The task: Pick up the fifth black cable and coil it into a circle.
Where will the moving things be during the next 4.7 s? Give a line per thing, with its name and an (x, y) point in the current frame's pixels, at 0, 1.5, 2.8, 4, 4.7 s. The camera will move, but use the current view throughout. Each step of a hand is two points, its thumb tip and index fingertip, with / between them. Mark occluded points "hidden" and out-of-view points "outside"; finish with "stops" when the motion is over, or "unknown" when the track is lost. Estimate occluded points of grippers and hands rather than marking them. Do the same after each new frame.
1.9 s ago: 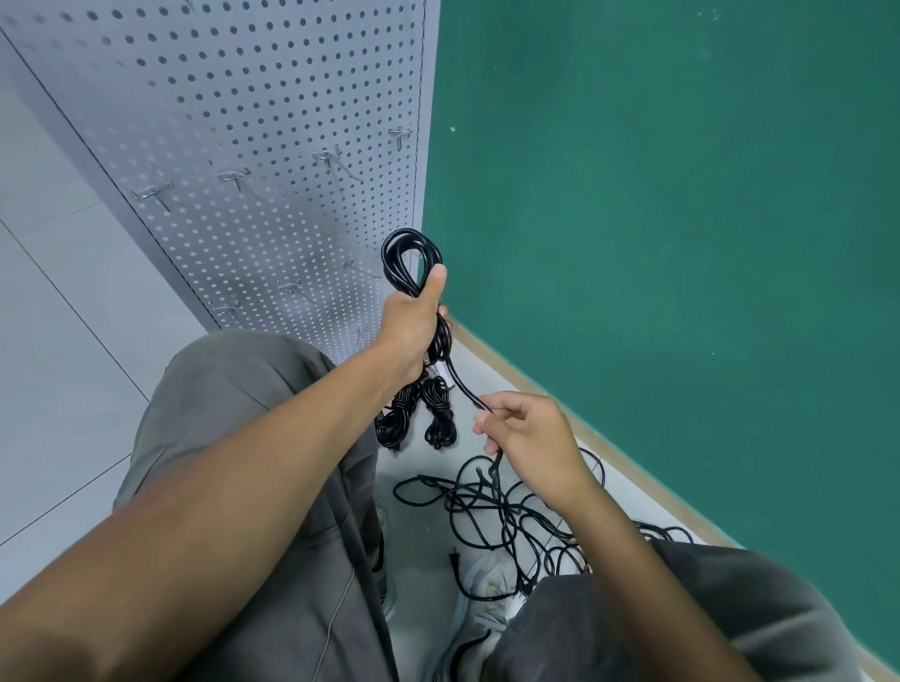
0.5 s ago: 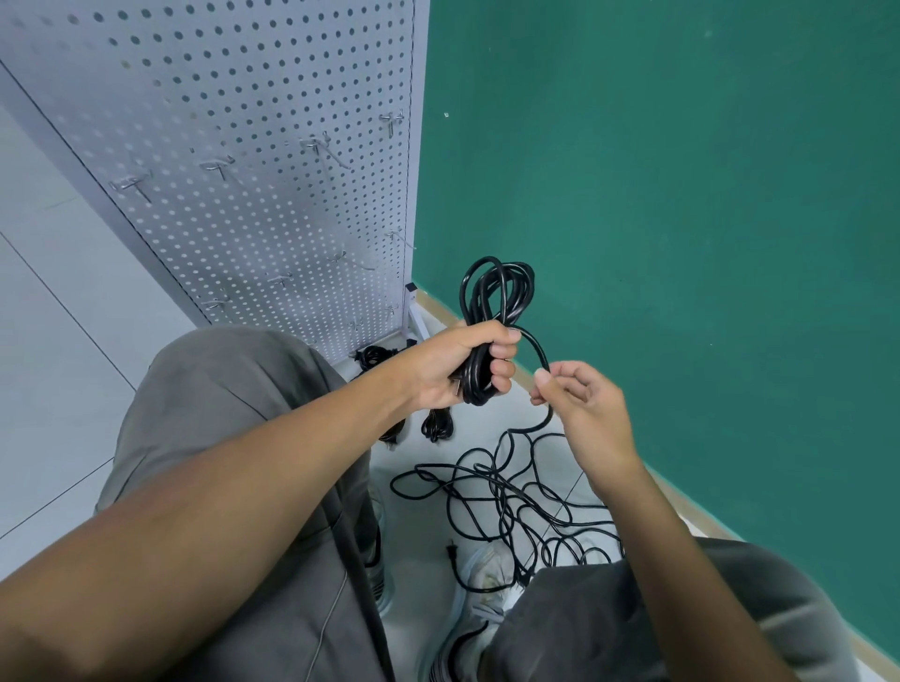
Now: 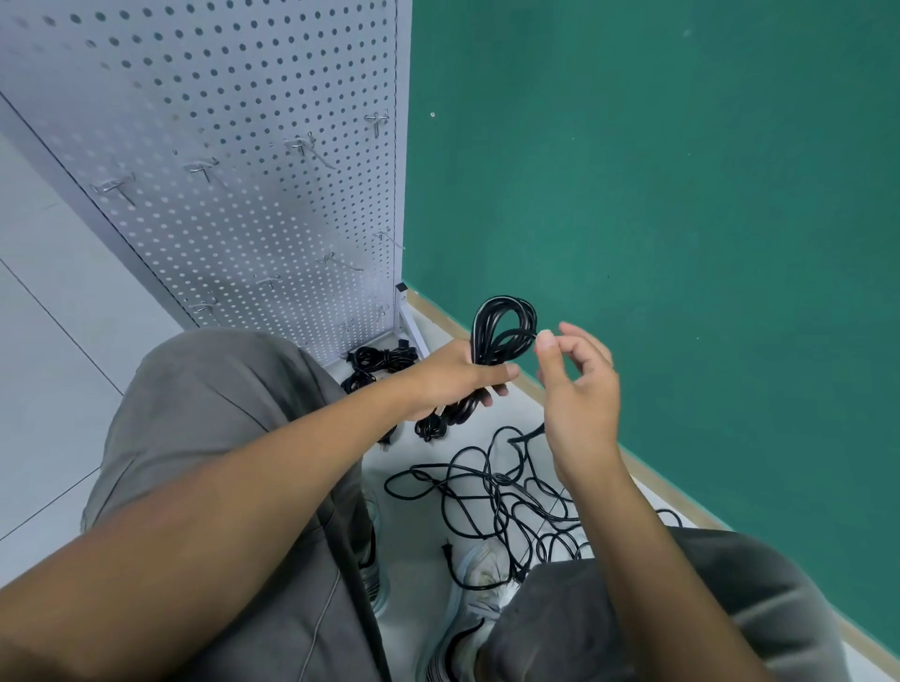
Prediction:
long black power cable: (488, 352) (433, 303) (513, 352) (596, 478) outside
left hand: (517, 369)/(511, 377) (466, 293)/(459, 313) (552, 361)/(541, 387) (681, 506)/(603, 489) outside
right hand: (542, 336)/(532, 360) (483, 405)/(473, 421) (544, 372)/(559, 367) (681, 368)/(662, 441) unknown

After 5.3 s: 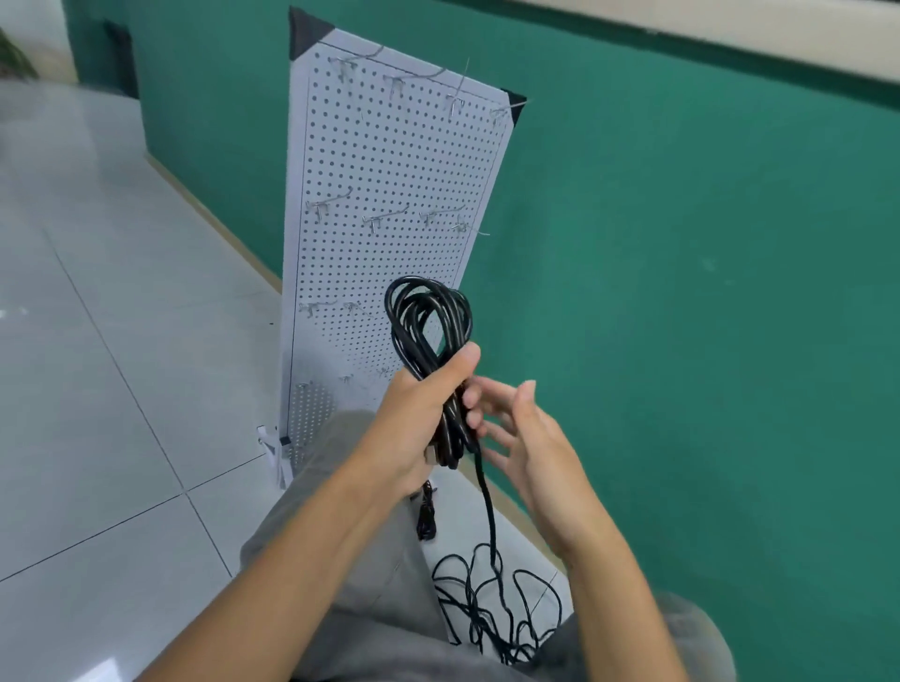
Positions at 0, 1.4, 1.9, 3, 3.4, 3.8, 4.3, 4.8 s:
long black power cable: (436, 363) (513, 415) (516, 408) (518, 441) (517, 445) (525, 465) (519, 472) (535, 473)
left hand: (479, 349)/(472, 386) (543, 391)/(543, 469) (563, 417)/(549, 428) (552, 460)/(564, 450) (559, 461)/(552, 475) (566, 488)/(545, 505) (565, 502)/(546, 505) (576, 514)/(556, 487)
right hand: (521, 376)/(469, 383) (533, 443)/(568, 426) (560, 430)/(551, 440) (568, 365)/(548, 367) (568, 375)/(554, 366) (544, 378)/(539, 401) (554, 399)/(527, 398) (517, 397)/(545, 419)

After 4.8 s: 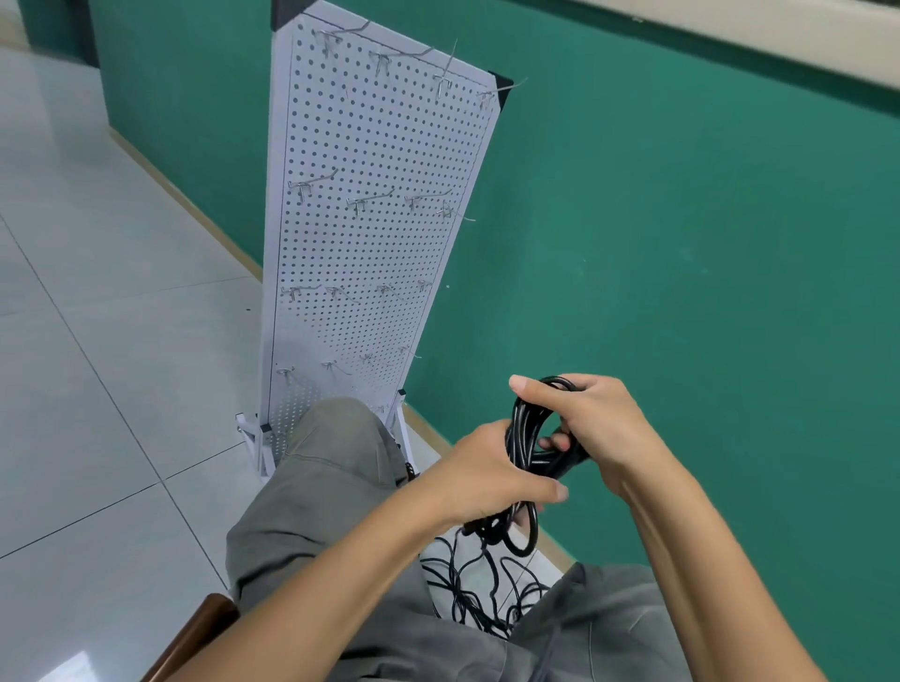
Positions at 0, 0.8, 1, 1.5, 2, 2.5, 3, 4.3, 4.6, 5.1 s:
long black power cable: (523, 453) (534, 458) (544, 466) (556, 455) (566, 466) (555, 460) (561, 468) (485, 396) (425, 349) (360, 331)
left hand: (563, 491)/(544, 466) (585, 501)/(520, 440) (576, 506)/(546, 477) (600, 512)/(598, 514) (620, 497)/(580, 510) (618, 506)/(575, 503) (603, 513)/(562, 510) (540, 409)/(512, 431) (468, 344)/(454, 370) (390, 317)/(388, 352)
right hand: (507, 379)/(533, 401) (507, 399)/(520, 412) (522, 408)/(525, 415) (535, 387)/(540, 387) (541, 401)/(553, 414) (581, 322)/(528, 391) (590, 328)/(544, 427) (567, 351)/(492, 376) (496, 428)/(429, 461) (450, 463)/(431, 482)

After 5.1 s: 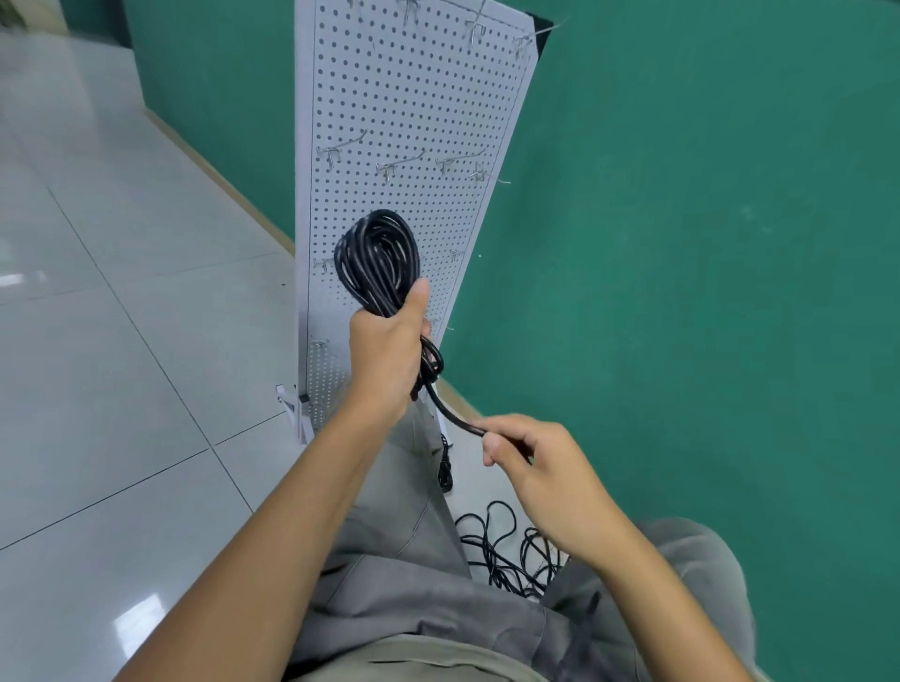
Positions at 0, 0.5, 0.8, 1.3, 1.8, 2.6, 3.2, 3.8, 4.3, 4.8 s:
long black power cable: (394, 298) (505, 353) (514, 359) (503, 365) (543, 413) (536, 408) (421, 317) (408, 323) (507, 362) (529, 408)
left hand: (424, 283)/(423, 320) (535, 333)/(544, 398) (562, 348)/(554, 391) (557, 391)/(523, 394) (577, 436)/(562, 443) (589, 431)/(565, 443) (462, 309)/(457, 338) (439, 312)/(437, 336) (545, 346)/(551, 397) (553, 365)/(577, 411)
right hand: (489, 434)/(470, 452) (537, 385)/(576, 360) (546, 381)/(587, 370) (589, 408)/(583, 416) (584, 352)/(580, 371) (566, 329)/(561, 337) (504, 426)/(466, 436) (511, 437)/(509, 451) (523, 385)/(551, 376) (544, 387)/(576, 372)

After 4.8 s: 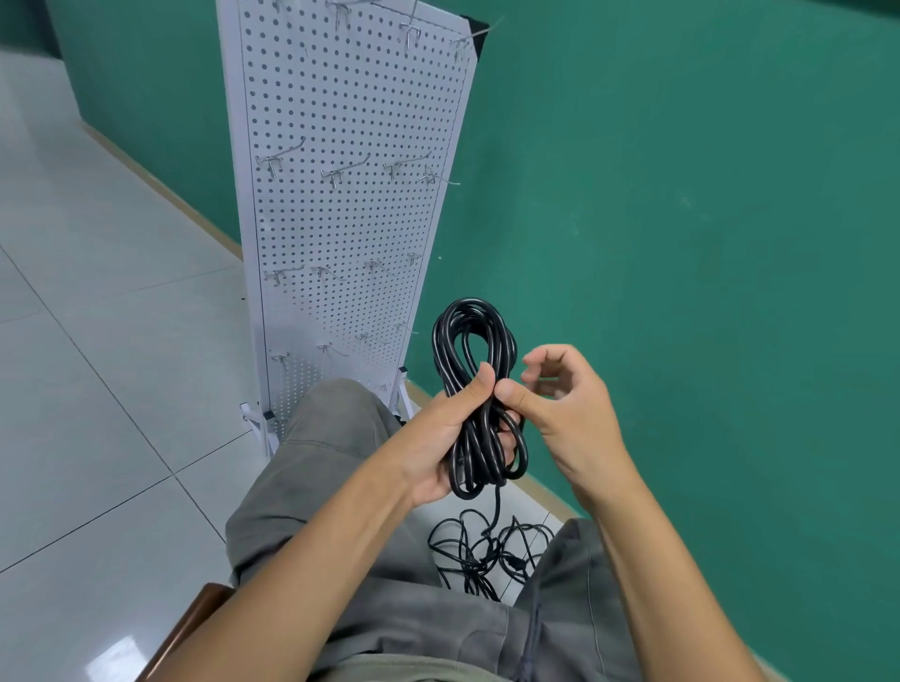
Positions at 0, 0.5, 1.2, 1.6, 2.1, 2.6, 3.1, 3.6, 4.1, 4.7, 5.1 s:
long black power cable: (478, 408) (445, 388) (466, 379) (477, 391) (414, 353) (368, 328) (411, 355) (481, 386) (456, 358) (467, 387) (483, 404)
left hand: (497, 364)/(523, 407) (484, 357)/(475, 382) (498, 403)/(509, 403) (512, 413)/(512, 417) (461, 357)/(459, 374) (407, 327)/(408, 346) (437, 362)/(436, 383) (518, 379)/(539, 419) (499, 379)/(492, 392) (496, 416)/(501, 421) (511, 429)/(525, 423)
right hand: (491, 385)/(523, 368) (502, 431)/(481, 450) (527, 334)/(514, 346) (508, 309)/(498, 319) (511, 389)/(455, 414) (436, 471)/(440, 479) (475, 412)/(455, 419) (506, 399)/(530, 379) (497, 443)/(469, 460) (516, 411)/(500, 419) (538, 377)/(509, 388)

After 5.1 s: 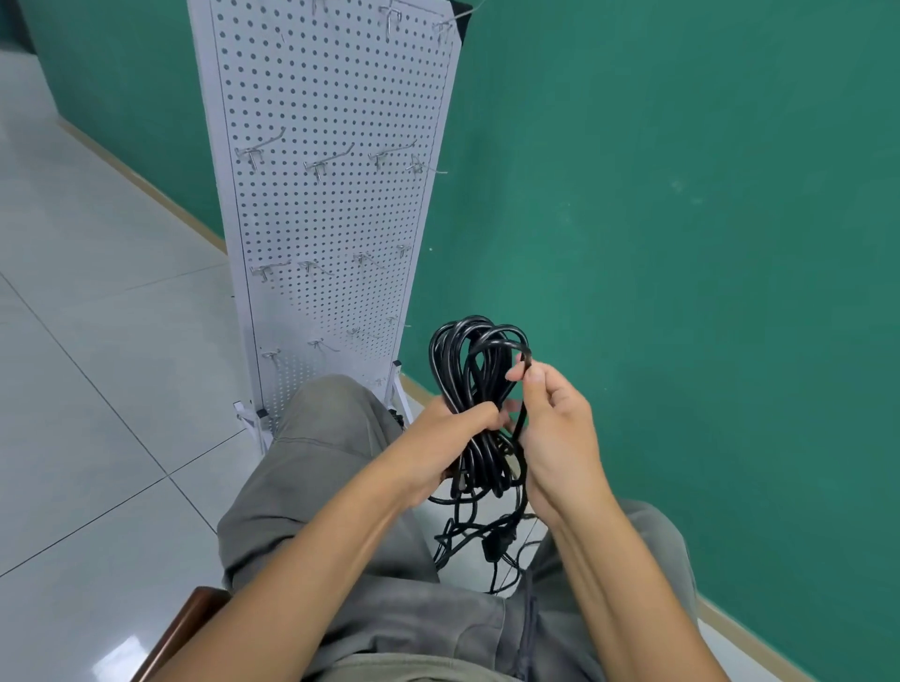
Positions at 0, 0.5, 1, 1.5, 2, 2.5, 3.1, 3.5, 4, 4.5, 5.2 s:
long black power cable: (474, 397) (468, 396) (478, 411) (480, 410) (510, 407) (507, 390) (513, 397) (507, 391) (494, 384) (476, 369) (447, 347)
left hand: (503, 421)/(518, 414) (509, 412)/(522, 410) (518, 442)/(508, 446) (530, 452)/(533, 457) (550, 435)/(534, 387) (554, 399)/(449, 304) (550, 435)/(535, 401) (557, 444)/(571, 426) (548, 432)/(522, 423) (541, 404)/(538, 386) (515, 355)/(485, 381)
right hand: (530, 368)/(500, 379) (491, 359)/(509, 319) (491, 364)/(493, 377) (495, 382)/(472, 345) (491, 350)/(499, 362) (454, 304)/(472, 312) (479, 320)/(494, 325) (493, 288)/(487, 315) (493, 315)/(496, 311) (452, 264)/(458, 296) (476, 236)/(440, 287)

